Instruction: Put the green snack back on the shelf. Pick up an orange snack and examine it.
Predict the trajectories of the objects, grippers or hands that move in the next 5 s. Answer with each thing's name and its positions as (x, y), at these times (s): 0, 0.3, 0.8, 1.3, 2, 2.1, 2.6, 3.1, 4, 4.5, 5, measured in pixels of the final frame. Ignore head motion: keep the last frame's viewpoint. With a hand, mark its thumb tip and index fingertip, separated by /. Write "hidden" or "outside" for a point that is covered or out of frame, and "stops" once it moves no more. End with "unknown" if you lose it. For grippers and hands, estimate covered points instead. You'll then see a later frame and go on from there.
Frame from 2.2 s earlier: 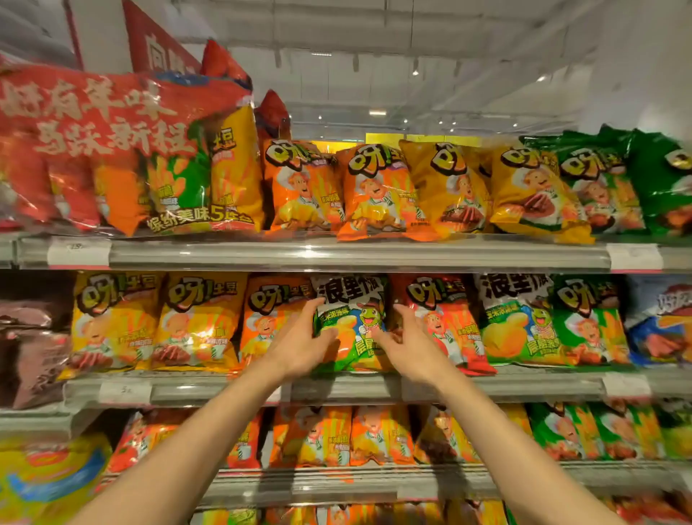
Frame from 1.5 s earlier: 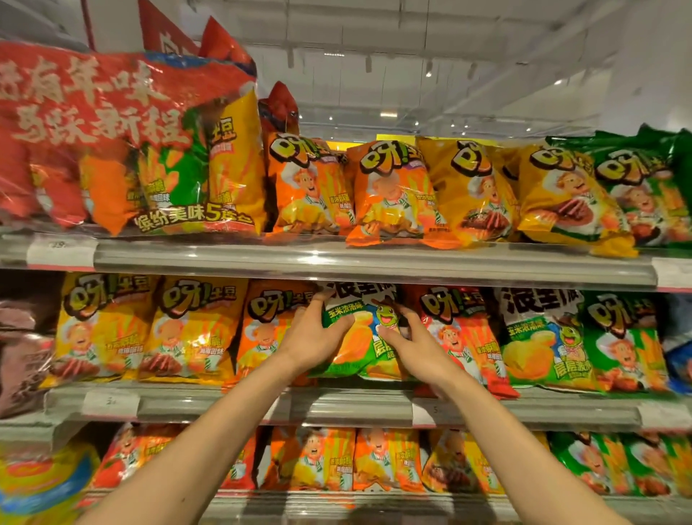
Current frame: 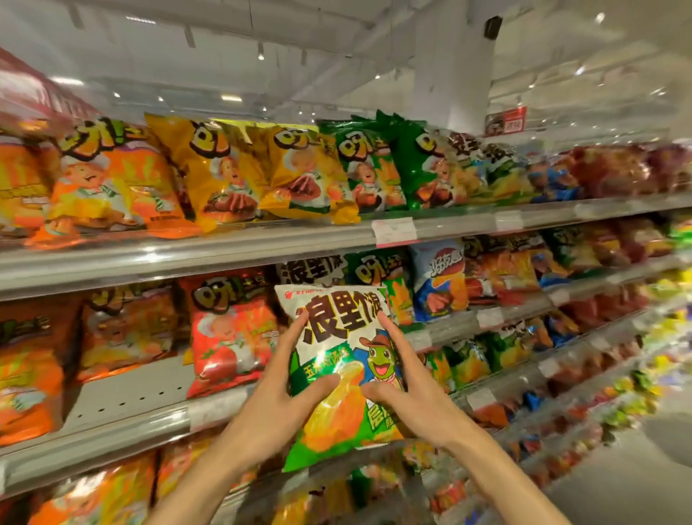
green and white corn chip bag: (341, 373) (477, 344) (532, 298) (538, 274) (540, 269) (539, 269) (534, 267) (531, 261) (519, 262) (528, 263) (516, 262)
orange potato stick bag: hidden (531, 259) (531, 259) (541, 253) (548, 249) (547, 249) (578, 248) (612, 244) (615, 245) (621, 250) (628, 255)
left hand: (337, 374)/(309, 305) (483, 346)/(456, 288) (548, 296)/(515, 257) (548, 268)/(523, 236) (555, 266)/(537, 235) (554, 266)/(535, 236) (546, 264)/(533, 233) (536, 250)/(527, 225) (539, 265)/(520, 248) (547, 266)/(532, 244) (593, 266)/(571, 247)
right hand: (363, 385)/(377, 312) (499, 349)/(509, 298) (549, 300)/(557, 265) (551, 269)/(554, 240) (525, 260)/(521, 261) (524, 261)/(520, 260) (555, 248)/(549, 243) (591, 247)/(586, 241) (594, 250)/(589, 248) (600, 258)/(592, 257) (608, 266)/(593, 268)

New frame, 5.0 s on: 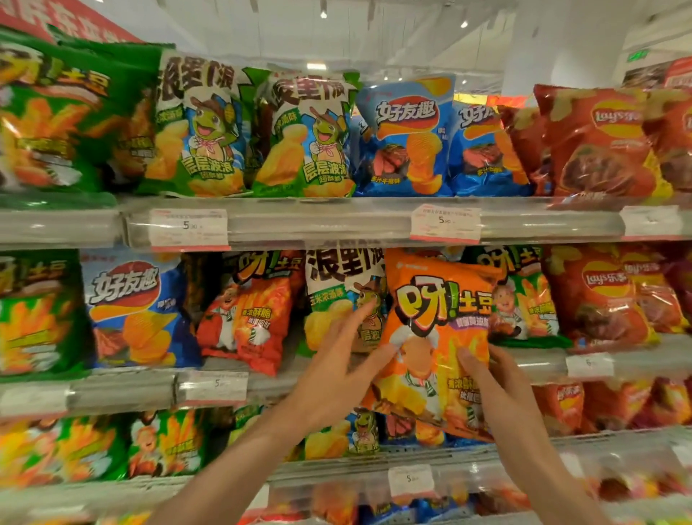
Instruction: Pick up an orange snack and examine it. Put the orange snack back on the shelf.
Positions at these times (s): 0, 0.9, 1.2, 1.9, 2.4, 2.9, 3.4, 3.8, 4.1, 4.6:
orange potato stick bag: (435, 344) outside outside outside outside outside outside outside outside outside
left hand: (395, 346)/(379, 294) outside outside outside outside outside outside outside outside outside
right hand: (462, 349)/(466, 341) outside outside outside outside outside outside outside outside outside

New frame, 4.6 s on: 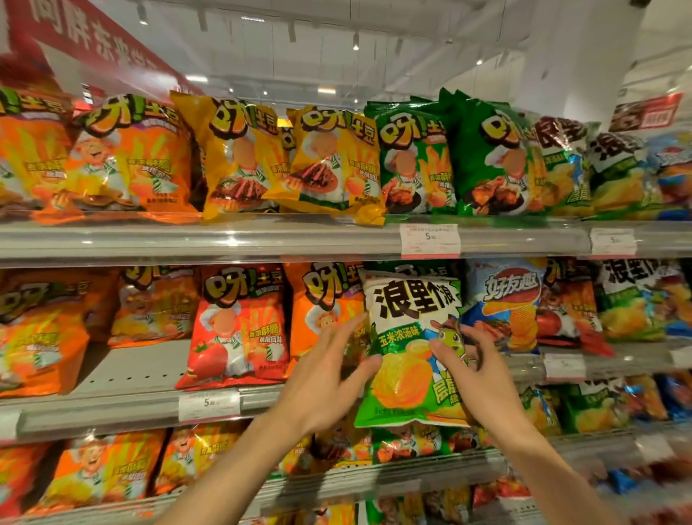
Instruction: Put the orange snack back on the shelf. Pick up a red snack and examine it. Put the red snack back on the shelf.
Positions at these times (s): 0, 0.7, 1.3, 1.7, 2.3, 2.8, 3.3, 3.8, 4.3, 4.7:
green and white corn chip bag: (416, 349) (612, 384) outside (668, 313) (666, 308) (664, 311) (641, 308) (595, 300) (557, 303) (565, 304)
red potato stick bag: (570, 306) (570, 306) (570, 306) (584, 310) (589, 308) (611, 313) (670, 331) (642, 340) (615, 341) (635, 332)
left hand: (380, 356)/(369, 310) (641, 393)/(601, 333) outside (599, 292)/(562, 270) (586, 284)/(563, 265) (615, 293)/(577, 274) (659, 316)/(638, 284) (630, 329)/(606, 297) (599, 333)/(583, 303) (619, 326)/(595, 303)
right hand: (436, 340)/(458, 320) (653, 375)/(653, 356) outside outside outside outside (689, 296)/(685, 280) (629, 288)/(639, 268) (600, 303)/(596, 284) (678, 319)/(624, 304)

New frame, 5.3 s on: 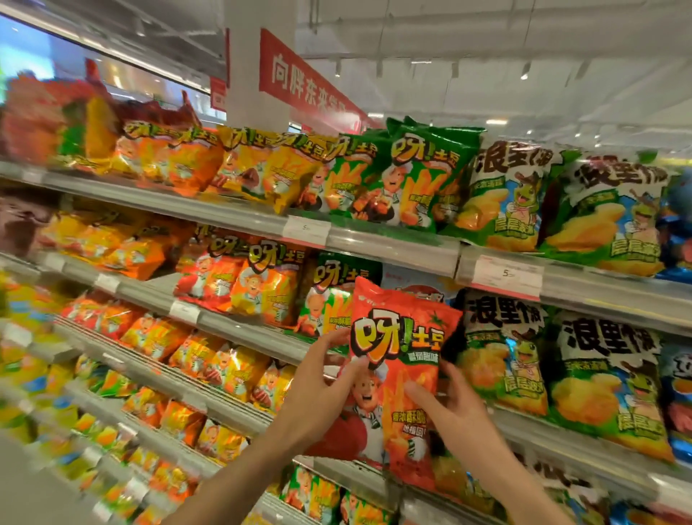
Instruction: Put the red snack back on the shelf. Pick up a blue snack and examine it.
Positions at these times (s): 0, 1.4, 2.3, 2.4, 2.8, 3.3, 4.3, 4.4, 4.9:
red potato stick bag: (389, 379) (150, 269) (199, 268) (196, 267) (197, 266) (190, 262) (190, 262) (190, 262) hidden
blue ridged chip bag: (422, 287) (422, 287) (422, 287) (422, 287) (422, 287) (422, 287) (422, 287) (385, 308) (397, 312)
left hand: (362, 356)/(354, 327) (117, 238)/(114, 232) (164, 238)/(165, 228) (166, 250)/(173, 234) (164, 257)/(175, 239) (169, 268)/(181, 254) (305, 308)/(313, 293) (336, 311)/(346, 293) (397, 316)/(401, 277)
right hand: (405, 382)/(429, 352) (135, 243)/(167, 229) (176, 270)/(209, 254) (176, 270)/(208, 253) (175, 271)/(210, 255) (175, 273)/(202, 253) (367, 325)/(390, 307) (401, 328)/(434, 314) (422, 320)/(445, 317)

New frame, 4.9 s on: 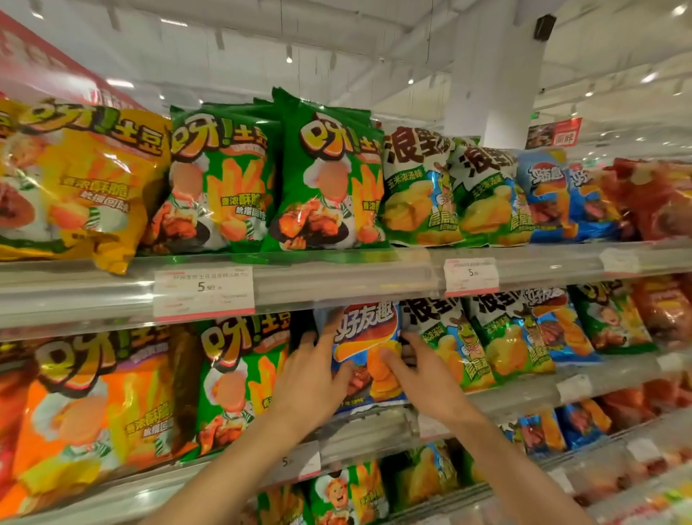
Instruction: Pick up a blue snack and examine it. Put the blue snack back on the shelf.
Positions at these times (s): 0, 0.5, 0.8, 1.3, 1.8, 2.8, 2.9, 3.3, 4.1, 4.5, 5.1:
blue ridged chip bag: (365, 355) (375, 365) (449, 378) outside (661, 340) (612, 322) (618, 321) (608, 314) (640, 310) (640, 310) hidden
green potato stick bag: (611, 314) (611, 314) (611, 314) (611, 314) (634, 313) (682, 311) outside outside outside (634, 350) (395, 355)
left hand: (354, 356)/(340, 304) (367, 349)/(346, 299) (456, 375)/(430, 321) outside/(690, 360) (677, 333)/(646, 295) (618, 313)/(591, 279) (620, 311)/(601, 278) (605, 306)/(593, 277) outside/(684, 307) (660, 354)/(610, 319) (401, 363)/(363, 332)
right hand: (381, 348)/(392, 331) (403, 333)/(408, 320) (489, 360)/(484, 346) outside outside/(683, 326) (689, 298)/outside outside outside outside (690, 345)/(629, 333) (427, 347)/(415, 312)

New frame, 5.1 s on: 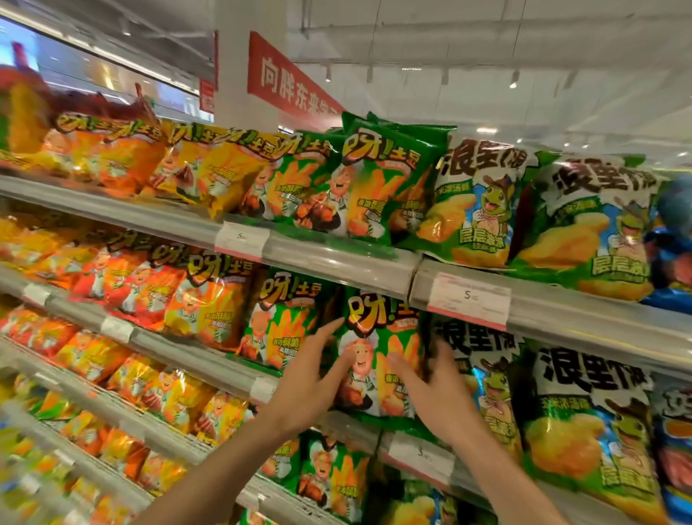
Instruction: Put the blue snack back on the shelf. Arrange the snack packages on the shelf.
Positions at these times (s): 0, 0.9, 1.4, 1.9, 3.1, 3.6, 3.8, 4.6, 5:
orange potato stick bag: (211, 298) (211, 298) (211, 298) (211, 298) (211, 298) (211, 298) (211, 298) (210, 301) (196, 294)
red potato stick bag: (110, 268) (110, 268) (110, 268) (110, 268) (102, 263) (99, 260) (89, 255) (82, 257) (82, 257)
green potato stick bag: (381, 355) (363, 346) stops
left hand: (356, 349)/(345, 314) (335, 343)/(332, 308) (204, 342)/(209, 307) outside (94, 269)/(108, 243) (89, 270)/(105, 244) (85, 260)/(102, 241) (185, 289)/(201, 258) (173, 274)/(192, 242)
right hand: (388, 349)/(424, 328) (362, 352)/(400, 306) (261, 363)/(299, 330) (32, 358)/(73, 338) (129, 278)/(151, 267) (125, 274)/(149, 267) (126, 265)/(148, 255) (205, 285)/(238, 291) (197, 269)/(225, 277)

